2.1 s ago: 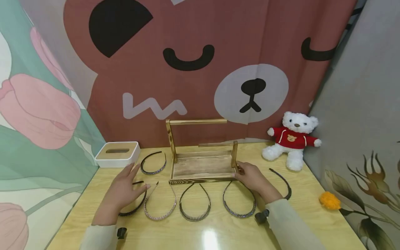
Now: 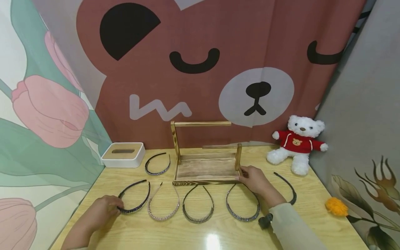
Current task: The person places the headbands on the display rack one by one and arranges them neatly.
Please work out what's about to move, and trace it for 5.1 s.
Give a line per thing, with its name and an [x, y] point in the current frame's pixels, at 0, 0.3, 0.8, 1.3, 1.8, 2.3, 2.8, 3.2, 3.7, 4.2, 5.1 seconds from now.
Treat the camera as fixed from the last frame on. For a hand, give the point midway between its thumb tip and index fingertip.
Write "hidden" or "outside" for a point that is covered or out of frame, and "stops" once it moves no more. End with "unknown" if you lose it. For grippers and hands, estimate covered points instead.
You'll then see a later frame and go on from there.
dark blue toothed headband: [134, 198] [130, 189] [125, 175] [126, 158] [145, 134] [171, 115] [178, 117] [183, 128] [184, 131] stops
left hand: [123, 212] [124, 199] [116, 173] [119, 159] [136, 128] [163, 107] [174, 109] [182, 121] [184, 124] [183, 124] [169, 189]

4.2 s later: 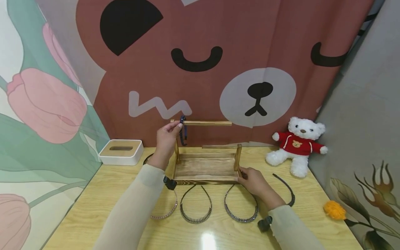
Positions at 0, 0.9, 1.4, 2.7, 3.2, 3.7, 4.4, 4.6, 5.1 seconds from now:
pink toothed headband: [164, 203] [164, 203] [164, 203] [154, 176] [149, 147] [151, 113] [170, 107] [172, 111] [177, 124]
left hand: [183, 122] [167, 188] [158, 213] [149, 174] [143, 144] [143, 109] [164, 103] [167, 108] [175, 121]

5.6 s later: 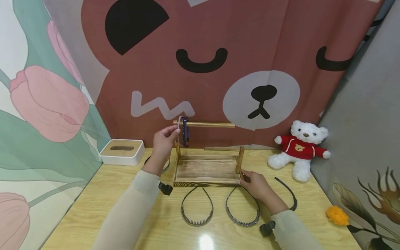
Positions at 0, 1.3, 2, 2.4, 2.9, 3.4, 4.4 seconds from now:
black headband with blue rhinestones: [159, 164] [159, 164] [159, 164] [156, 163] [156, 163] [160, 160] [158, 120]
left hand: [181, 127] [176, 134] [151, 169] [149, 171] [152, 173] [160, 162] [150, 111]

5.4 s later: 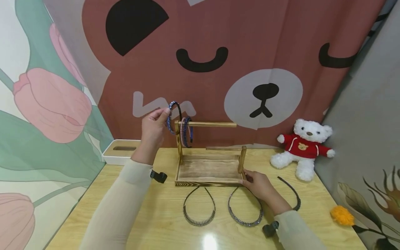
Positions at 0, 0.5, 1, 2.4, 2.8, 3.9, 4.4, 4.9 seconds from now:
black headband with blue rhinestones: [174, 118] [178, 129] stops
left hand: [171, 109] [177, 120] [180, 123] [179, 168] [183, 172] stops
right hand: [243, 175] [243, 175] [243, 175] [243, 175] [243, 174] [243, 175] [262, 183] [290, 209]

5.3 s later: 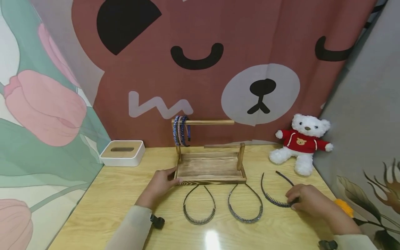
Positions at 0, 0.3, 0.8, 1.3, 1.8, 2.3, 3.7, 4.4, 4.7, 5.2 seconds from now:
black toothed headband with dark beads: [279, 190] [272, 186] [269, 163] [265, 155] [261, 125] [245, 124] [191, 131] stops
right hand: [292, 207] [281, 201] [275, 163] [274, 147] [271, 115] [253, 115] [194, 124] [190, 125] [193, 125] [228, 141]

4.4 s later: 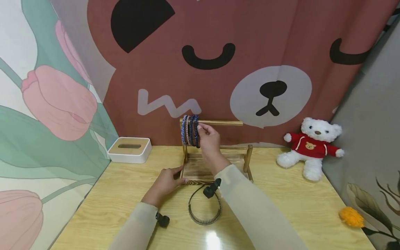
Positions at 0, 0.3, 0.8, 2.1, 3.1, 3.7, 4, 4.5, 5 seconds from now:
gray-blue rhinestone toothed headband: [252, 207] [252, 207] [252, 207] [251, 207] [257, 193] [278, 161] [279, 145] [277, 132] [262, 128]
right hand: [198, 125] [202, 125] [237, 142] [263, 225] [274, 194] [293, 158] [291, 142] [288, 127] [271, 124]

